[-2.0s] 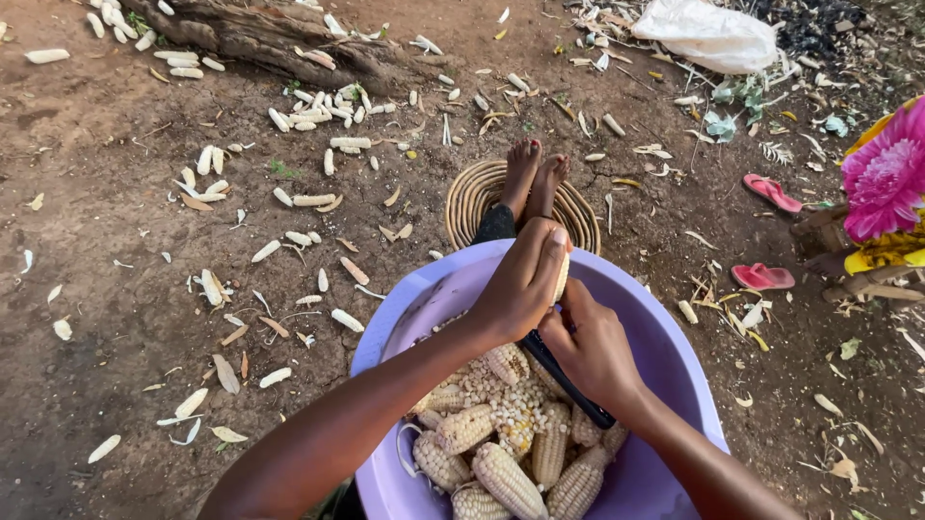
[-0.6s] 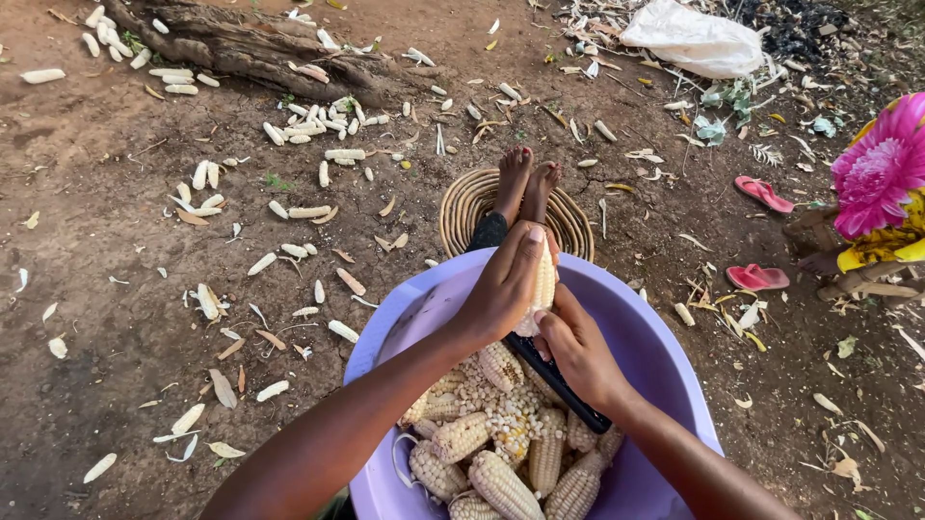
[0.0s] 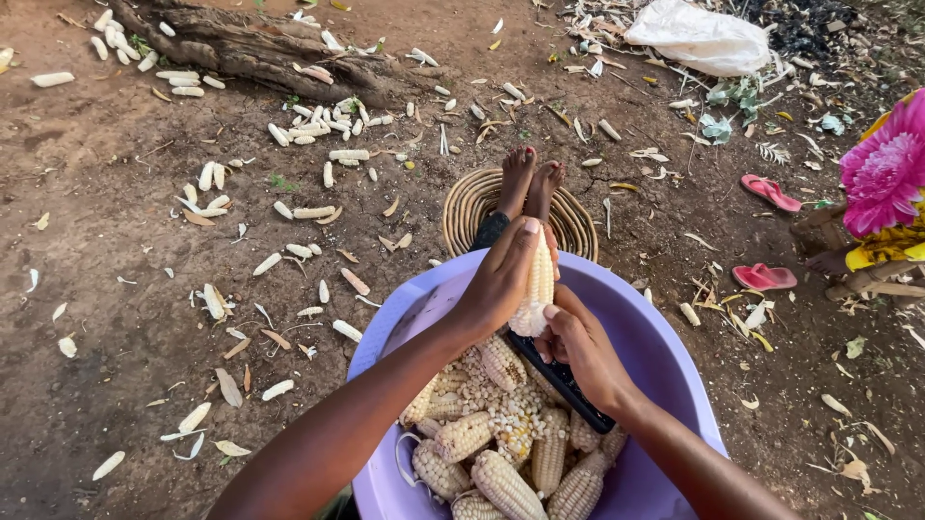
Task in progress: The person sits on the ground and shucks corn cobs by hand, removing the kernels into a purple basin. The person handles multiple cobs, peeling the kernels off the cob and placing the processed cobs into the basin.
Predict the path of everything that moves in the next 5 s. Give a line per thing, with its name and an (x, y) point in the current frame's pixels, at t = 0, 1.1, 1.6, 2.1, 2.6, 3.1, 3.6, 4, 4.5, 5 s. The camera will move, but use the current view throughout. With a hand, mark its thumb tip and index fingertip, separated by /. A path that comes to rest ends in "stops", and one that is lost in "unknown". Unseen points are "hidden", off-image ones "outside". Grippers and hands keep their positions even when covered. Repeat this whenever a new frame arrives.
left hand: (529, 227)/(555, 249) (535, 233)/(559, 256) (536, 233)/(557, 257) (539, 234)/(560, 256) (540, 234)/(561, 255) (541, 236)/(561, 257) (545, 238)/(563, 261) (537, 232)/(558, 256) (546, 241)/(562, 263) (538, 238)/(559, 260)
right hand: (553, 311)/(535, 281) (557, 314)/(537, 282) (555, 322)/(530, 293) (557, 312)/(535, 282) (551, 316)/(530, 295) (548, 319)/(530, 300) (554, 312)/(529, 294) (554, 317)/(531, 286) (556, 309)/(532, 298) (556, 304)/(531, 283)

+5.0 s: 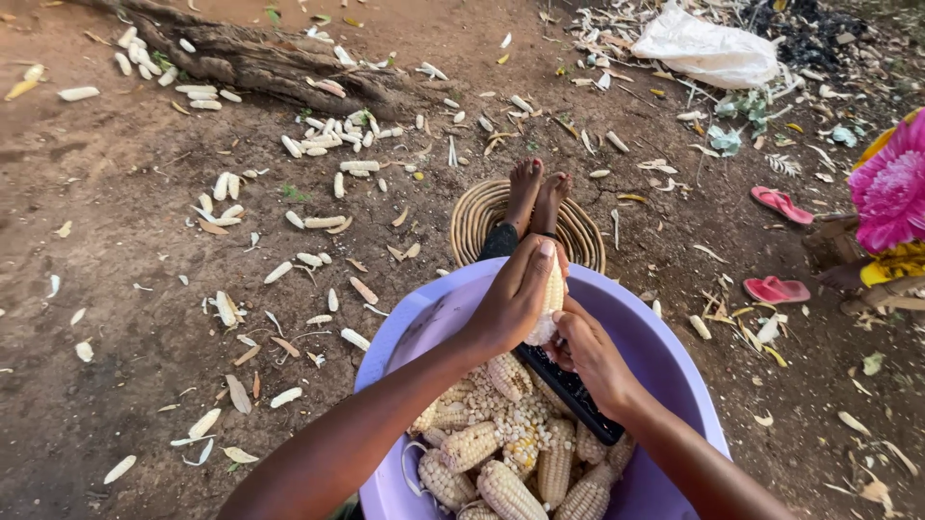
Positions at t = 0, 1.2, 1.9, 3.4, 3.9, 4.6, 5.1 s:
left hand: (546, 250)/(567, 272) (558, 261)/(568, 273) (548, 251)/(563, 277) (553, 259)/(566, 275) (556, 261)/(567, 277) (566, 268)/(568, 284) (546, 250)/(560, 274)
right hand: (564, 315)/(540, 295) (562, 333)/(560, 331) (545, 323)/(540, 323) (557, 326)/(547, 329) (552, 332)/(543, 325) (561, 335)/(552, 329) (549, 325)/(533, 320)

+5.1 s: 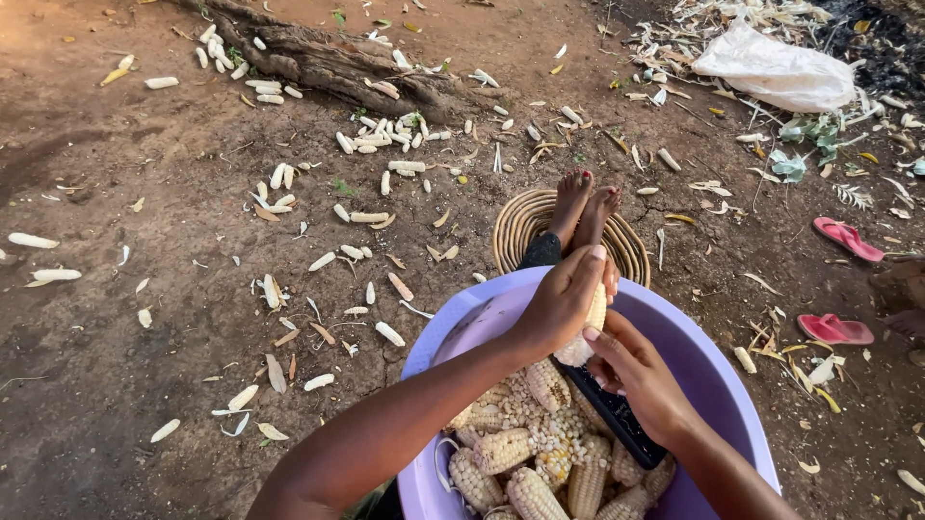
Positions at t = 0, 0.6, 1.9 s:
pale corn cob: (590, 318) (585, 326) (574, 333)
right hand: (593, 333)/(575, 327) (598, 343)/(586, 353) (586, 348)/(573, 339)

